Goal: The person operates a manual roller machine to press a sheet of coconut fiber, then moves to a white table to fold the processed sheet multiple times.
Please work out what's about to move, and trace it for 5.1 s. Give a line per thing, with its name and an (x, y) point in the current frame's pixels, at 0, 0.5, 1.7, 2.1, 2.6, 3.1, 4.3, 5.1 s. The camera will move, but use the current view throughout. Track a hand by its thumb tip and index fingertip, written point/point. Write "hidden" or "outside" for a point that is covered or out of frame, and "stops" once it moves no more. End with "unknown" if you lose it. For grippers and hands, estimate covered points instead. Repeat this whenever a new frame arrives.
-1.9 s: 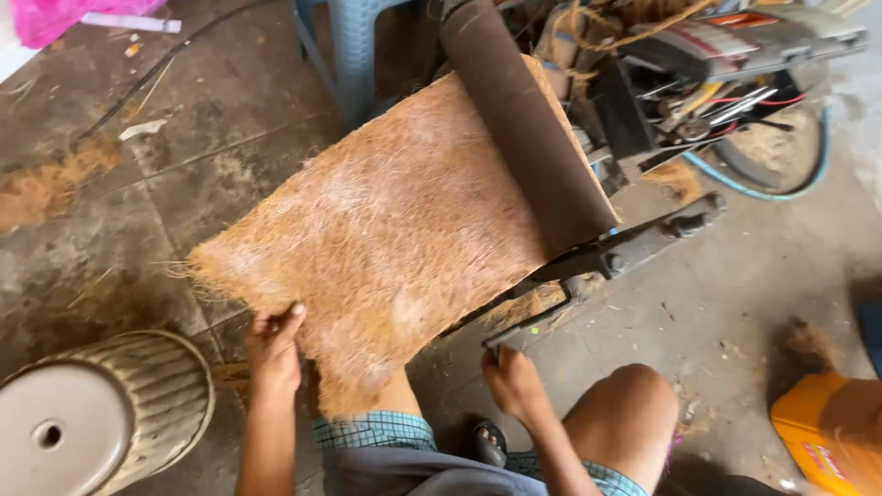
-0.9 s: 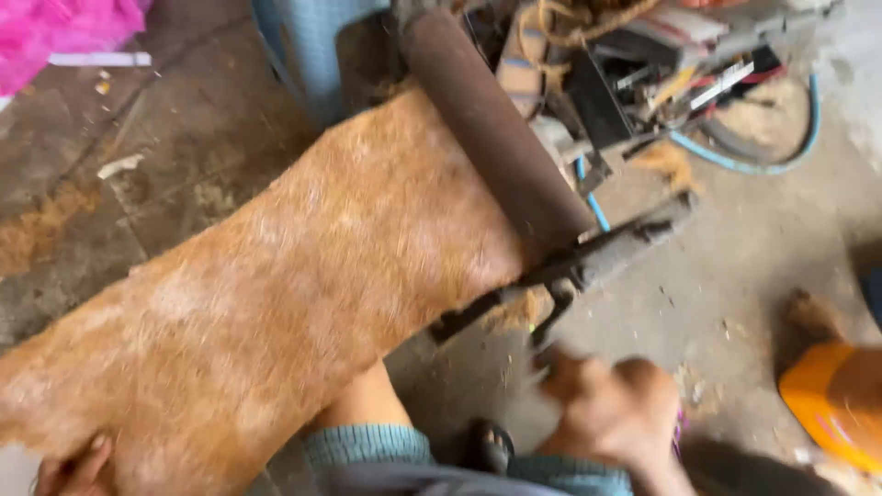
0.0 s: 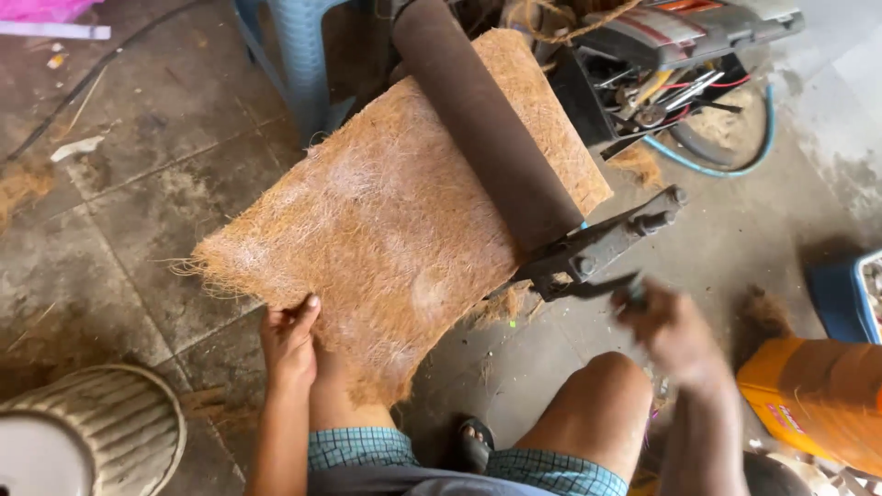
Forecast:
brown coconut fiber sheet: (400, 214) (291, 278) hidden hidden hidden hidden hidden hidden
metal crank handle of the roller machine: (617, 287) (637, 256) (676, 277) stops
left hand: (312, 299)/(301, 307) (161, 391)/(149, 396) unknown
right hand: (616, 330)/(604, 318) (634, 270)/(633, 271) (697, 369)/(727, 320) outside (490, 482)/(489, 484) outside unknown

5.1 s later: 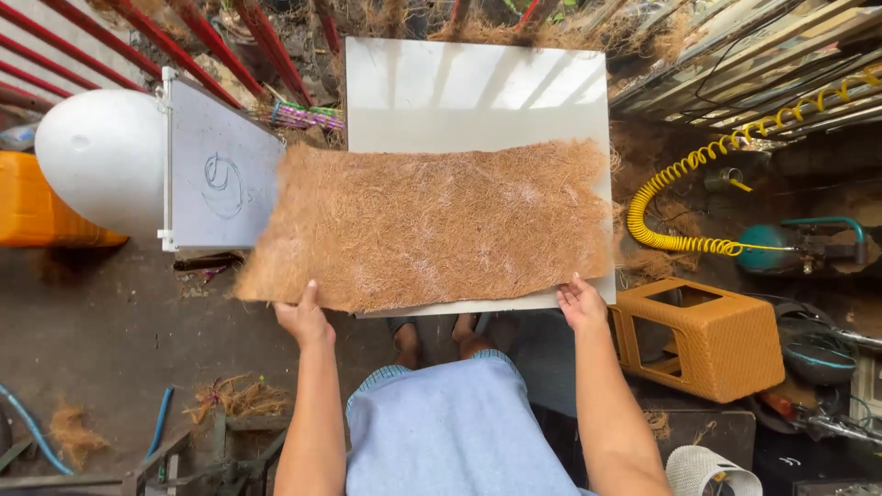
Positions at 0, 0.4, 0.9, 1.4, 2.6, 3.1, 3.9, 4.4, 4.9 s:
brown coconut fiber sheet: (438, 227) (463, 218) (466, 209) (461, 215) (452, 218) (458, 228) (466, 216) (473, 212) (470, 224)
left hand: (317, 282)/(292, 277) (417, 284)/(435, 261) (447, 291)/(469, 265) (353, 279)/(356, 276) (378, 297)/(379, 271) (417, 308)/(431, 277) (481, 297)/(469, 257) (468, 195)/(469, 186) (460, 167)/(455, 167)
right hand: (575, 274)/(574, 276) (540, 277)/(527, 256) (519, 289)/(501, 264) (565, 266)/(578, 259) (542, 280)/(543, 261) (530, 282)/(519, 269) (504, 287)/(507, 259) (478, 275)/(493, 254) (494, 281)/(515, 259)

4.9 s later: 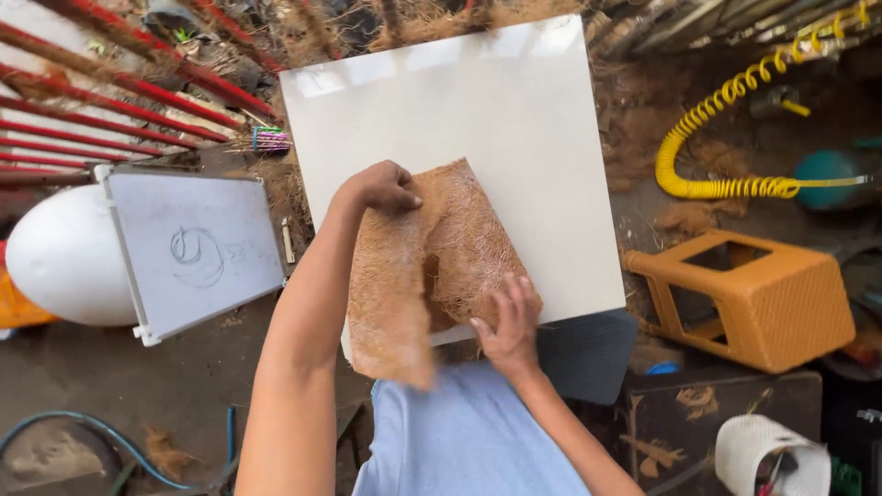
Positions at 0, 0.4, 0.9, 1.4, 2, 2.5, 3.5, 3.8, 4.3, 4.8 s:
brown coconut fiber sheet: (434, 269) (431, 267) (440, 263) (434, 252) (436, 243) (441, 250) (439, 253) (437, 251) (436, 253) (457, 255)
left hand: (419, 202)/(415, 200) (408, 193)/(403, 194) (373, 199)/(370, 202) (359, 250)/(357, 253) (357, 251)/(357, 253) (358, 255)/(349, 241) (376, 254)/(370, 252) (367, 256)/(345, 249) (369, 263)/(359, 251) (401, 312)/(390, 300)
right hand: (475, 318)/(493, 293) (495, 338)/(506, 322) (495, 320)/(497, 305) (518, 265)/(522, 265) (512, 228)/(519, 218) (510, 244)/(513, 211) (512, 245)/(520, 223) (512, 244)/(530, 224) (510, 246)/(522, 224) (500, 202)/(498, 175)

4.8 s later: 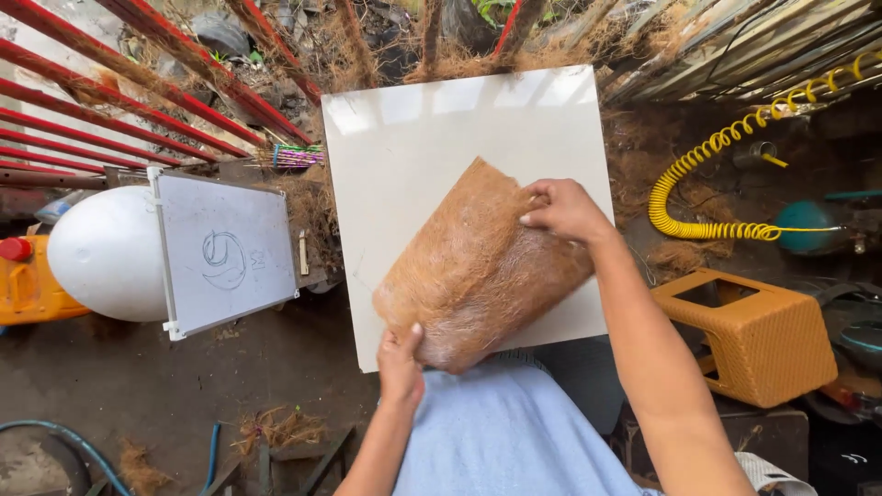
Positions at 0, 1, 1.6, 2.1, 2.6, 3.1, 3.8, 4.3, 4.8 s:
brown coconut fiber sheet: (478, 269) (476, 268) (477, 269) (484, 261) (475, 256) (477, 258) (482, 260) (484, 255) (492, 256)
left hand: (420, 320)/(408, 309) (434, 326)/(432, 315) (437, 330)/(431, 318) (440, 342)/(431, 355) (438, 340)/(420, 343) (455, 312)/(443, 315) (520, 273)/(496, 223) (496, 253)/(485, 255) (475, 200)/(456, 167)
right hand: (523, 221)/(521, 197) (552, 220)/(552, 216) (519, 215)/(520, 199) (525, 211)/(530, 194) (525, 211)/(530, 195) (524, 212)/(530, 194) (524, 210)/(530, 189) (528, 209)/(534, 189) (520, 209)/(526, 204)

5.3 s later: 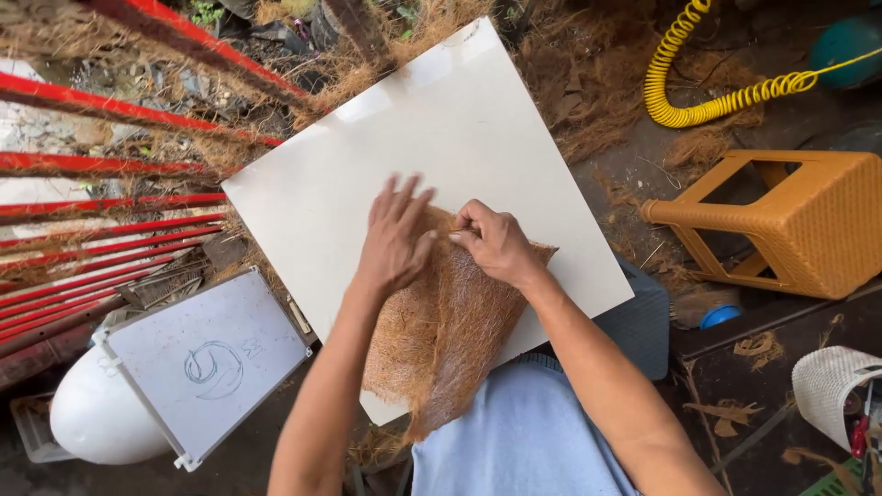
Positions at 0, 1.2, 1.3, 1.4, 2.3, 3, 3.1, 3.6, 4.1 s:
brown coconut fiber sheet: (444, 314) (363, 317) (375, 309) (380, 309) (370, 297) (385, 282) (384, 283) (391, 280) (393, 280)
left hand: (433, 235)/(430, 201) (321, 343)/(318, 327) (327, 349)/(325, 336) (338, 356)/(334, 345) (307, 337)/(303, 329) (323, 325)/(321, 317) (322, 323)/(321, 313) (341, 331)/(337, 317) (342, 333)/(342, 326)
right hand: (456, 240)/(458, 234) (480, 291)/(481, 258) (474, 258)/(471, 246) (461, 244)/(464, 234) (435, 241)/(444, 232) (450, 225)/(456, 219) (450, 227)/(458, 221) (457, 228)/(464, 221) (458, 227)/(465, 218)

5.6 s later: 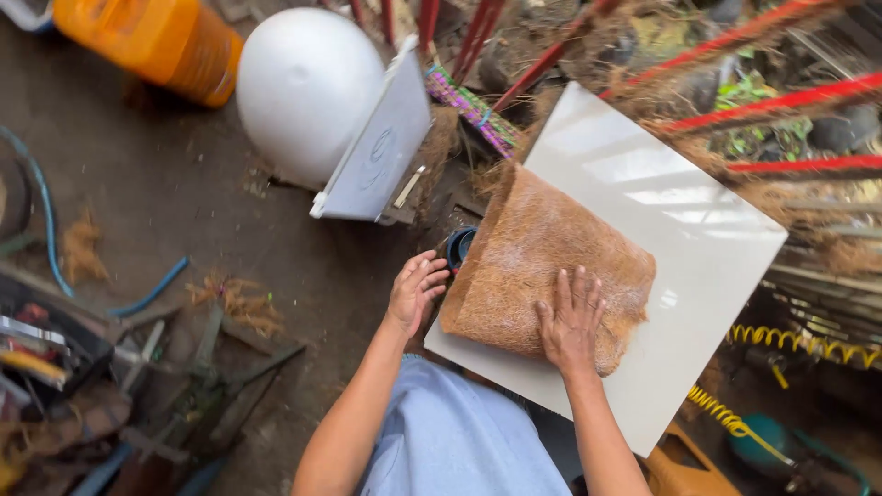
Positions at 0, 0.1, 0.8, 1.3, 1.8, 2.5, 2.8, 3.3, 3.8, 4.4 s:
brown coconut fiber sheet: (544, 273) (542, 272) (539, 270) (537, 261) (575, 289) (581, 305) (570, 296) (598, 308) stops
left hand: (427, 263)/(436, 254) (421, 286)/(421, 273) (501, 316)/(455, 304) (492, 273)/(447, 253) (548, 215)/(521, 200) (561, 302)/(520, 251) (505, 284)/(478, 249) (512, 366)/(513, 359) (522, 366)/(525, 355) (541, 378)/(544, 368)
right hand: (538, 303)/(559, 272) (539, 302)/(558, 271) (538, 291)/(561, 265) (587, 239)/(620, 213) (614, 313)/(628, 314) (599, 370)/(592, 357) (596, 368)/(604, 355) (671, 322)/(693, 301) (681, 285)/(677, 287) (682, 269)/(674, 279)

